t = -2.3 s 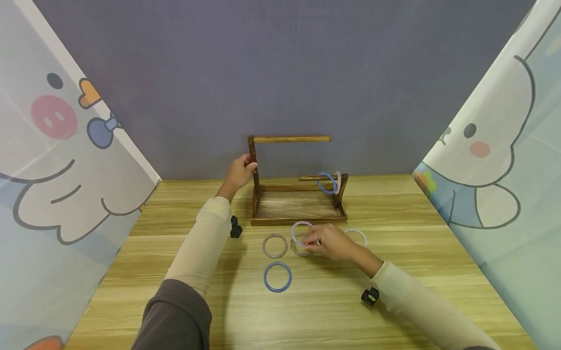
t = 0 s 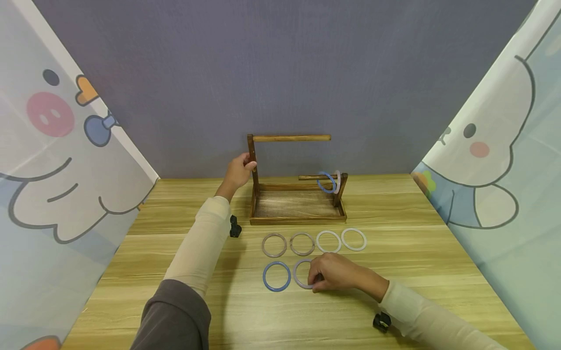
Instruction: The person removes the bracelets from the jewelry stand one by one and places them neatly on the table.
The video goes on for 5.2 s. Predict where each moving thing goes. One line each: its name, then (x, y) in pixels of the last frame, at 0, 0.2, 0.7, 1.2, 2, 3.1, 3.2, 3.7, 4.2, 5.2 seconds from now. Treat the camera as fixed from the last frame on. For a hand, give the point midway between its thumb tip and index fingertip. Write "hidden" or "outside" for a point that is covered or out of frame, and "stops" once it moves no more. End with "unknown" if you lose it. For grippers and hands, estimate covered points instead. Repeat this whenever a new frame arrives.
right hand: (312, 296) (312, 296) (313, 284) (311, 239) (328, 193) (331, 184) (332, 184) (330, 185) (321, 187) (319, 185)

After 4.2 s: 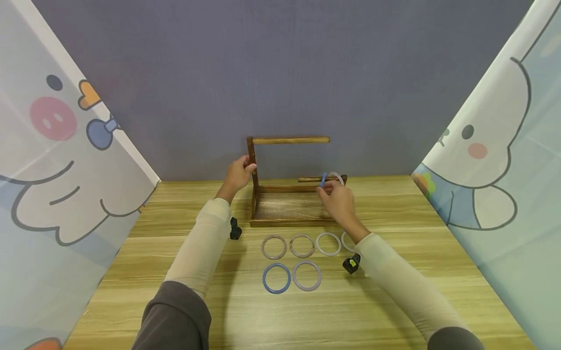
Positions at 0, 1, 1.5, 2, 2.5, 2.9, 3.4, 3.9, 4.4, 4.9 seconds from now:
blue bracelet: (323, 184) (324, 184) (323, 185) (323, 185) (321, 182) (318, 183) (314, 183) (310, 184) (307, 185) (303, 186)
right hand: (320, 188) (318, 186) (315, 186) (316, 187) (319, 185) (318, 185) (312, 187) (308, 190) (306, 192) (301, 192)

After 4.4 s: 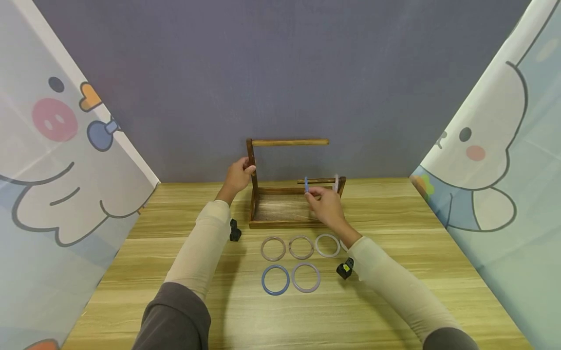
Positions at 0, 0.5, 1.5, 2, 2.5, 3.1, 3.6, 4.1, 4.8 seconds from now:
blue bracelet: (306, 187) (302, 187) (295, 197) (302, 209) (311, 221) (322, 239) (326, 250) (331, 262) (334, 273)
right hand: (305, 194) (301, 194) (295, 204) (299, 220) (308, 236) (320, 256) (325, 268) (330, 282) (336, 293)

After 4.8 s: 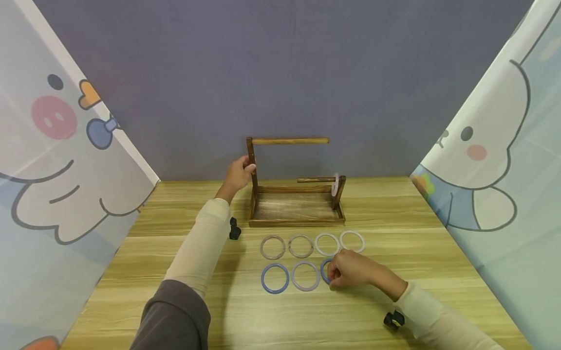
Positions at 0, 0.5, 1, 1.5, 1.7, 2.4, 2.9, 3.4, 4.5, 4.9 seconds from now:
right hand: (335, 292) (336, 294) (330, 284) (326, 252) (328, 238) (331, 215) (334, 210) (337, 197) (338, 186) (338, 186)

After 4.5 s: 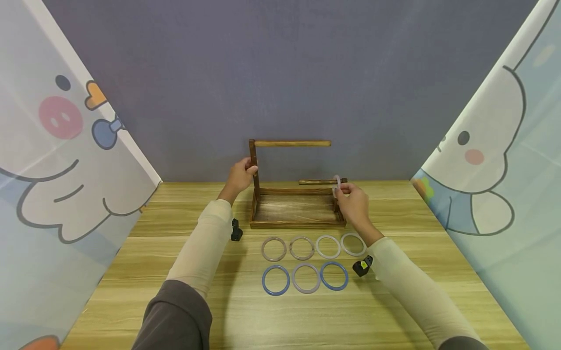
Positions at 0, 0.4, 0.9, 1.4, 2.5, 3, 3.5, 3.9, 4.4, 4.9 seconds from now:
pale pink bracelet: (337, 187) (338, 186) (338, 185) (333, 186) (325, 186) (327, 187) (327, 187) (324, 186) (319, 186) (310, 187)
right hand: (339, 189) (339, 188) (339, 188) (333, 188) (324, 190) (326, 191) (327, 193) (324, 192) (317, 192) (309, 192)

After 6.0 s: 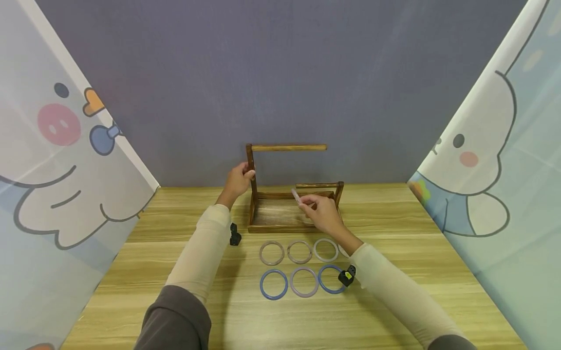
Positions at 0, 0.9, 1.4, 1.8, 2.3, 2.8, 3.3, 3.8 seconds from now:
pale pink bracelet: (297, 198) (316, 217) (329, 230) (335, 239) (344, 253) (352, 263) (357, 272) (359, 273)
right hand: (298, 205) (314, 229) (327, 244) (333, 253) (342, 267) (353, 280) (357, 289) (358, 293)

